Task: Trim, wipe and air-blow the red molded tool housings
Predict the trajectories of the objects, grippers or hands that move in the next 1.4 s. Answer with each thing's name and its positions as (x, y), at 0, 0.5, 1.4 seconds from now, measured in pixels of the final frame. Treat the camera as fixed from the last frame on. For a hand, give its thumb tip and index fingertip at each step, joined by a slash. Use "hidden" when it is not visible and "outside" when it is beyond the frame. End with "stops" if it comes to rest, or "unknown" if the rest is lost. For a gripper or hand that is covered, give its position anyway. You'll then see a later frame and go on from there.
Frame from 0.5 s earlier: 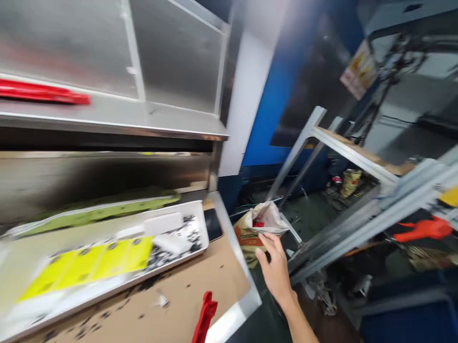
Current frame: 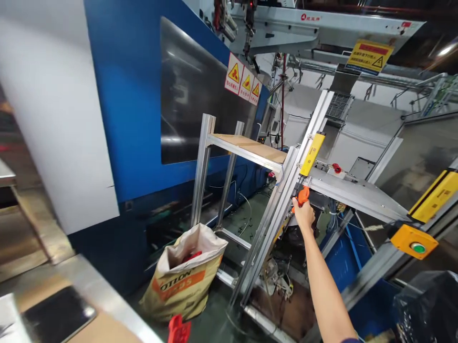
red tool housing with black grip: hidden (220, 331) outside
orange air blow gun: (301, 198) (393, 222) outside
right hand: (297, 200)/(301, 202) (377, 225)/(374, 207) outside

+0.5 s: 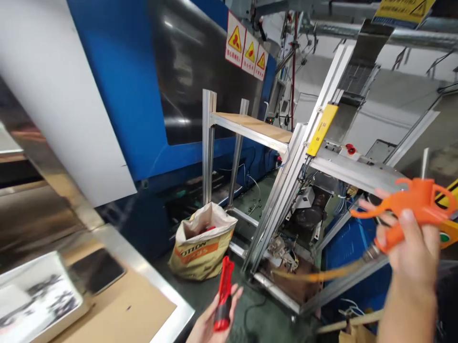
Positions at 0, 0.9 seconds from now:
red tool housing with black grip: (224, 295) (241, 333)
orange air blow gun: (414, 208) outside
left hand: (225, 296)/(232, 285) outside/(237, 326)
right hand: (389, 211)/(388, 191) outside/(285, 338)

